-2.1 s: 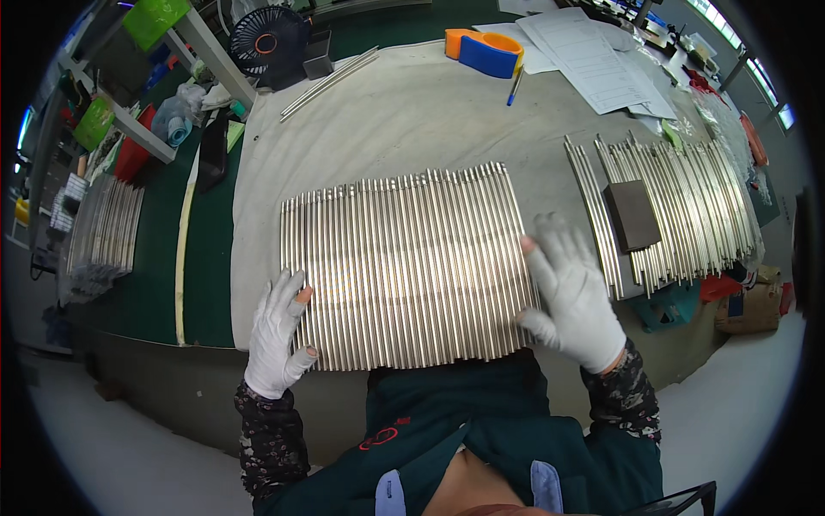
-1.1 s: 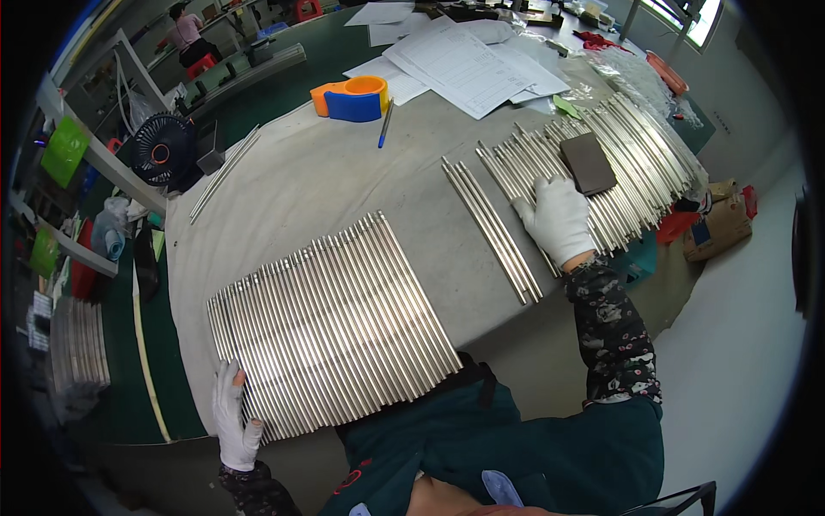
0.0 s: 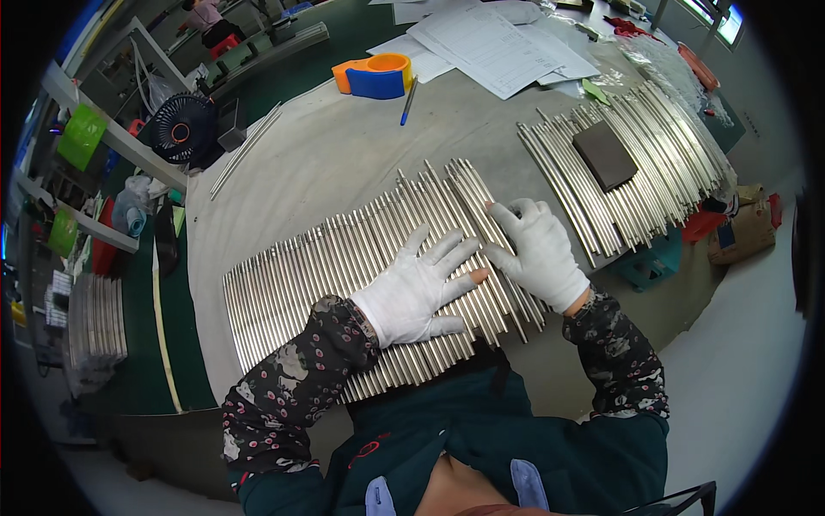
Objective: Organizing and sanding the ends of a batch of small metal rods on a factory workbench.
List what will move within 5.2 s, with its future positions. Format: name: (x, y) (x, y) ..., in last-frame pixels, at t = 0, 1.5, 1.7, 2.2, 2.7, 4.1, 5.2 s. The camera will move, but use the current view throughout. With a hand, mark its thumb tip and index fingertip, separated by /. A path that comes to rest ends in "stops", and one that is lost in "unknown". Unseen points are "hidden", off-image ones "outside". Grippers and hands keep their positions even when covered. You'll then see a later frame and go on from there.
dark brown sanding block: (605, 155) (605, 155) (605, 155) (605, 155) (605, 155) (605, 155) (590, 309)
row of shiny metal rods: (346, 303) (354, 304) (357, 303) (359, 300) (362, 294) stops
bundle of shiny metal rods: (487, 245) (484, 247) (486, 250) (489, 254) (496, 260) stops
left hand: (463, 330)/(493, 270) (459, 176)/(455, 130) (466, 187)/(474, 142) (464, 193)/(474, 155) (494, 245)/(504, 196) (490, 253)/(508, 208) (492, 252)/(507, 205)
right hand: (493, 246)/(496, 205) (541, 237)/(527, 208) (547, 259)/(535, 226) (532, 373)/(526, 364) (527, 364)/(524, 352) (587, 243)/(595, 224) (573, 337)/(595, 291)

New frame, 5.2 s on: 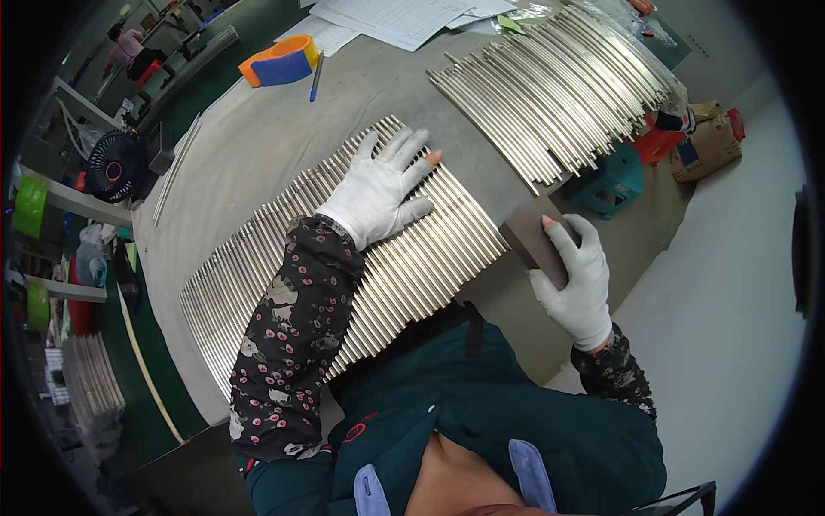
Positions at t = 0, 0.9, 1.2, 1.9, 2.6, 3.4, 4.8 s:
dark brown sanding block: (539, 240) (512, 242) (504, 233) (547, 285) (542, 262) (496, 225) (506, 242)
right hand: (535, 274)/(547, 221) (507, 274)/(508, 224) (502, 269)/(505, 220) (539, 320)/(548, 274) (532, 300)/(546, 251) (494, 264)/(497, 215) (502, 274)/(506, 224)

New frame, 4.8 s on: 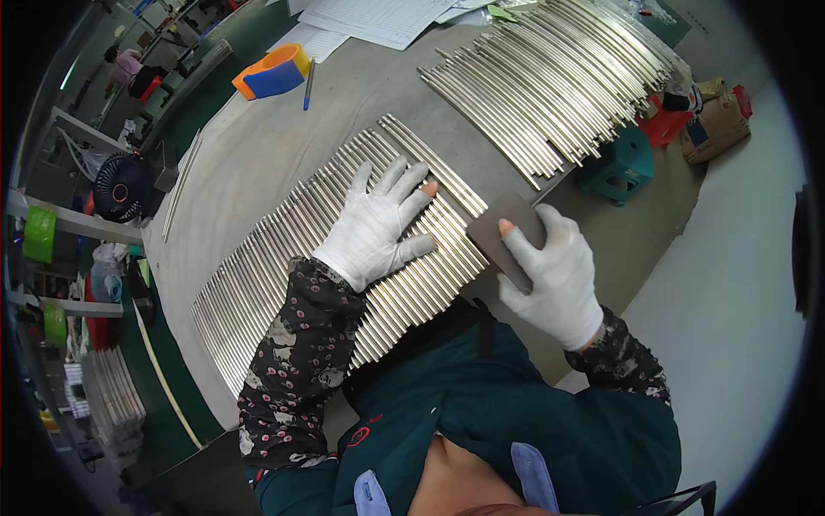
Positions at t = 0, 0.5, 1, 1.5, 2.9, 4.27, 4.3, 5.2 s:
dark brown sanding block: (509, 240) (550, 264) (535, 257) (488, 217) (541, 267) (559, 261) (553, 260) (521, 230)
left hand: (438, 247)/(429, 185) (437, 246)/(434, 184) (436, 246)/(434, 186) (439, 247)/(438, 185) (445, 221)/(444, 164) (466, 203)/(462, 156) (466, 203)/(462, 156) (452, 214)/(453, 163)
right hand: (508, 272)/(508, 221) (546, 301)/(547, 253) (532, 296)/(538, 247) (493, 263)/(495, 210) (536, 304)/(540, 259) (555, 300)/(561, 258) (552, 298)/(557, 257) (516, 262)/(521, 213)

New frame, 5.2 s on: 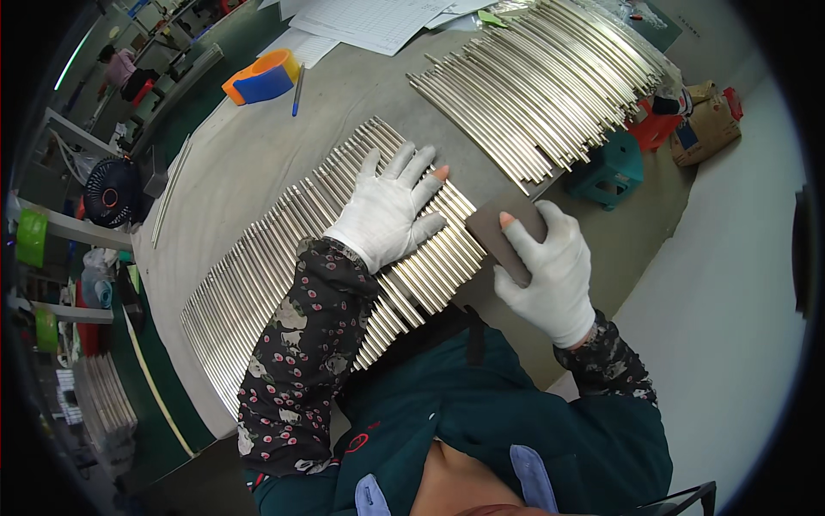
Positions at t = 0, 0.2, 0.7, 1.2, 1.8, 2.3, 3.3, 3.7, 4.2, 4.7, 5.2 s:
dark brown sanding block: (508, 233) (513, 238) (500, 292) (492, 315) (477, 327) (492, 315) (481, 302) (419, 239) (445, 341) (442, 341) (438, 358)
row of shiny metal rods: (309, 277) (309, 276) (313, 277) (310, 277) (308, 280) (309, 278) (307, 283) (306, 285) (306, 288) (300, 298) (301, 291)
bundle of shiny metal rods: (425, 204) (425, 204) (430, 201) (434, 184) stops
left hand: (439, 218)/(439, 167) (440, 219)/(440, 167) (434, 221)/(429, 160) (386, 245)/(381, 189) stops
right hand: (504, 266)/(507, 216) (511, 275)/(513, 226) (497, 323)/(500, 278) (498, 340)/(497, 297) (489, 349)/(486, 307) (505, 337)/(504, 293) (501, 324)/(498, 277) (442, 267)/(433, 218) (476, 354)/(464, 314) (470, 352)/(459, 310) (472, 368)/(457, 327)

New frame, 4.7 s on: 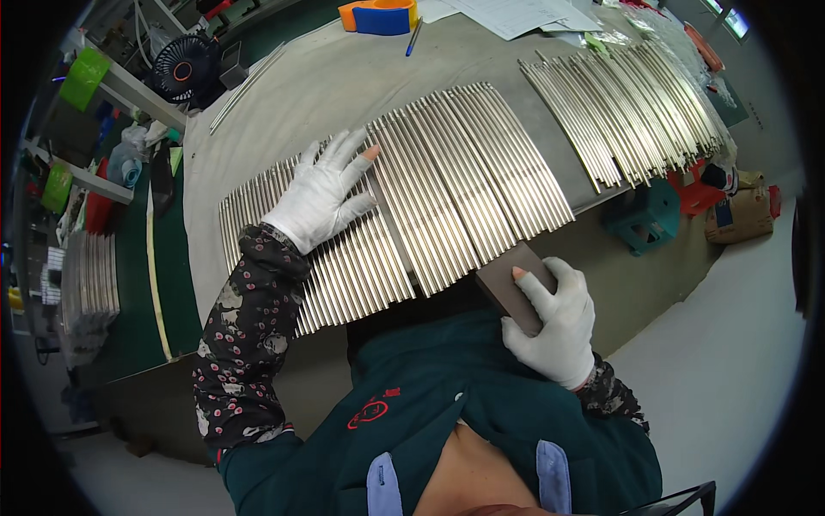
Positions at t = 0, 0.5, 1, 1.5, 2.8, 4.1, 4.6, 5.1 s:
dark brown sanding block: (518, 286) (514, 299) (490, 305) (485, 318) (501, 267) (570, 91) stops
row of shiny metal rods: (361, 222) (362, 216) (362, 217) (359, 216) (361, 223) (350, 232) (318, 247) (311, 254)
left hand: (378, 202)/(377, 145) (403, 201)/(405, 152) (403, 199)/(408, 151) (407, 200)/(407, 149) (436, 344)/(437, 272) (350, 318)/(324, 255) (251, 327)/(221, 277) (223, 327)/(203, 277)
right hand: (512, 322)/(522, 274) (509, 339)/(515, 290) (487, 343)/(492, 293) (490, 352)/(487, 305) (519, 277)/(509, 272) (441, 292)/(394, 240) (332, 324)/(278, 291) (384, 275)/(331, 212)

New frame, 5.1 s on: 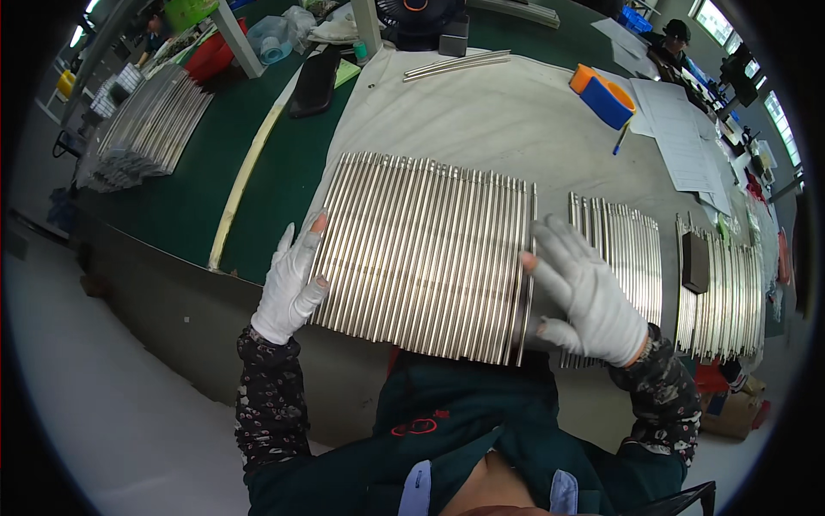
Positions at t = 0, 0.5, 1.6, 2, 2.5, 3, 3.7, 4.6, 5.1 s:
row of shiny metal rods: (425, 255) (407, 255) (468, 259) (458, 255) (451, 262) (389, 233) stops
bundle of shiny metal rods: (619, 264) (599, 282) (565, 279) (558, 274) (545, 275) (523, 271) (520, 300) (525, 303) (570, 314)
left hand: (327, 287)/(320, 213) (302, 278)/(312, 213) (329, 265)/(328, 208) (328, 262)/(319, 204) (515, 256)/(529, 201) (549, 209)/(537, 176) (540, 254)/(536, 209) (510, 362)/(574, 369) (616, 354)/(660, 346)
right hand: (530, 336)/(524, 257) (573, 339)/(592, 275) (600, 353)/(624, 292) (579, 349)/(599, 292) (564, 240)/(580, 192) (556, 219)/(573, 187) (567, 260)/(587, 221) (556, 383)/(536, 355) (644, 354)/(601, 349)

